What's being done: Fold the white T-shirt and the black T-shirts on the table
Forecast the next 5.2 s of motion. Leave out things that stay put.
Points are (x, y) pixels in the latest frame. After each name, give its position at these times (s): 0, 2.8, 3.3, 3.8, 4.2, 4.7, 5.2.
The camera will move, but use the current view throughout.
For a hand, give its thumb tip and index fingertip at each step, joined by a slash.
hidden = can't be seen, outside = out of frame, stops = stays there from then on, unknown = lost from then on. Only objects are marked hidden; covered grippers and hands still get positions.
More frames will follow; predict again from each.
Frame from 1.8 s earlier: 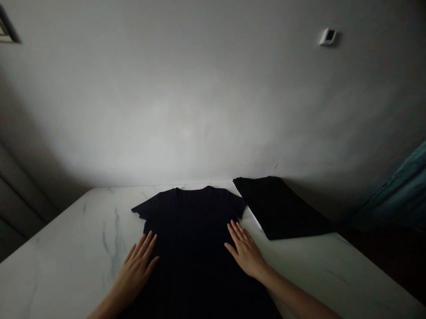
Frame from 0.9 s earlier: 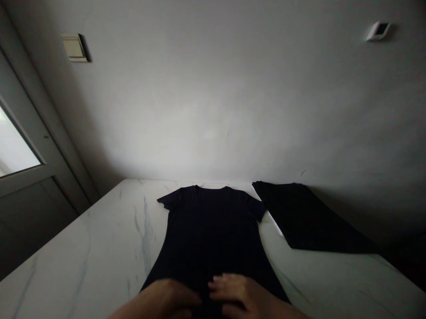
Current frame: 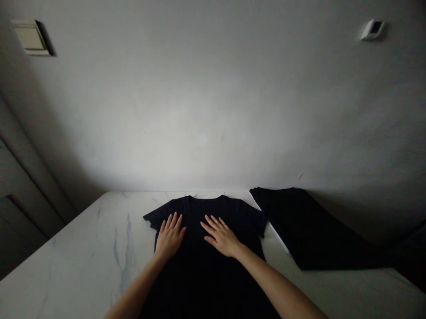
dark navy T-shirt: (208, 254) (220, 272) (215, 250) (215, 249) (215, 249) (216, 250) (217, 254)
left hand: (185, 228)/(185, 216) outside (183, 196)/(186, 194) (188, 197)/(190, 197) (192, 198)/(193, 197) (193, 198)/(194, 195) (194, 209)/(194, 202)
right hand: (204, 237)/(200, 222) (213, 207)/(205, 208) (208, 210)/(204, 207) (210, 210)/(204, 205) (212, 207)/(205, 202) (212, 208)/(206, 204) (208, 209)/(205, 203)

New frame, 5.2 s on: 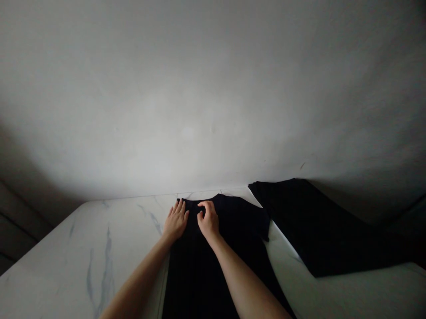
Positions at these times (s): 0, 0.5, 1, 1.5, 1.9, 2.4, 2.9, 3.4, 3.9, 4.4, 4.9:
dark navy T-shirt: (216, 261) (214, 264) (215, 264) (214, 266) (214, 267) (218, 272) (218, 272) (213, 255) (210, 250) (214, 255) (209, 256)
left hand: (187, 213)/(186, 204) (189, 211)/(190, 201) (192, 212)/(191, 201) (192, 212)/(191, 201) (192, 212)/(191, 201) (192, 212)/(191, 201) (192, 212)/(192, 202) (229, 215)/(228, 204) (234, 204)/(237, 209) unknown
right hand: (203, 212)/(199, 206) (210, 211)/(201, 205) (206, 220)/(199, 217) (203, 235)/(198, 232) (203, 238)/(200, 236) outside/(163, 283) unknown

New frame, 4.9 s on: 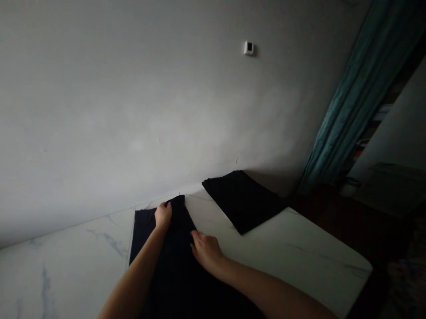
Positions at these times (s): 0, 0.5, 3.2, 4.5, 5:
dark navy T-shirt: (174, 259) (173, 255) (169, 269) (170, 284) (168, 282)
left hand: (171, 202)/(170, 204) (162, 211)/(162, 212) (225, 318)/(231, 313) (189, 252)/(192, 253) (175, 241)/(184, 243)
right hand: (194, 244)/(191, 239) (186, 229)/(181, 224) unknown

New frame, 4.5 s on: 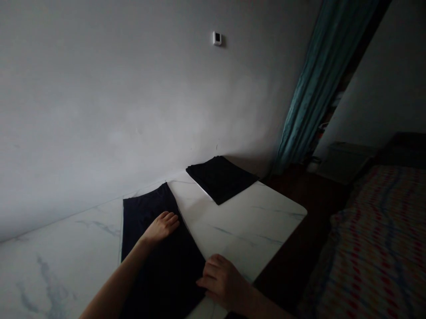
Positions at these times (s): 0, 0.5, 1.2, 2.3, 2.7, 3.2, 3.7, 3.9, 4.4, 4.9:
dark navy T-shirt: (160, 248) (158, 246) (154, 236) (156, 239) (156, 239) (156, 246) (154, 243) (154, 243) (156, 224) (156, 223)
left hand: (175, 223)/(178, 225) (162, 217)/(170, 218) (151, 199)/(147, 200) (177, 208)/(177, 201) (173, 249)/(176, 230) unknown
right hand: (200, 289)/(199, 285) (201, 267)/(198, 270) (174, 233)/(174, 219) (186, 282)/(177, 256) (201, 287)/(189, 279) (207, 282)/(199, 289) (194, 254)/(190, 254) (170, 198)/(166, 201) (163, 192)/(163, 191) (161, 195)/(160, 192)

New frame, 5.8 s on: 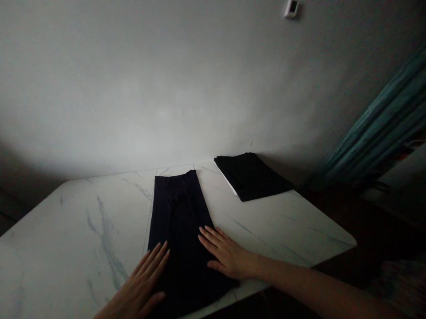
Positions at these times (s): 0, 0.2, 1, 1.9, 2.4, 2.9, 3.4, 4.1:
dark navy T-shirt: (182, 224) (182, 224) (177, 213) (177, 202) (176, 196) (177, 197) (179, 203) (179, 206)
left hand: (165, 294)/(170, 255) outside/(173, 292) (132, 236)/(139, 226) (158, 179)/(152, 176) (175, 205)/(176, 194) (147, 218)/(143, 219) (148, 227)/(145, 234) (169, 192)/(169, 184)
right hand: (208, 268)/(198, 238) outside/(206, 261) (213, 204)/(210, 202) (192, 174)/(196, 168) (183, 199)/(188, 189) (207, 204)/(210, 203) (211, 209)/(213, 211) (180, 188)/(184, 179)

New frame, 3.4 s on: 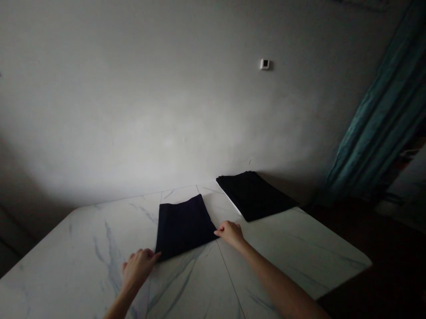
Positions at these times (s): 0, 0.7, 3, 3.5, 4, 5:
dark navy T-shirt: (185, 226) (185, 229) (185, 229) (184, 223) (231, 191) (245, 199)
left hand: (156, 253)/(152, 261) (175, 215)/(175, 207) unknown
right hand: (217, 231)/(219, 233) (185, 210)/(189, 200) (239, 249)/(236, 238) (190, 204)/(195, 198) (252, 171)/(248, 170) (249, 176)/(251, 177)

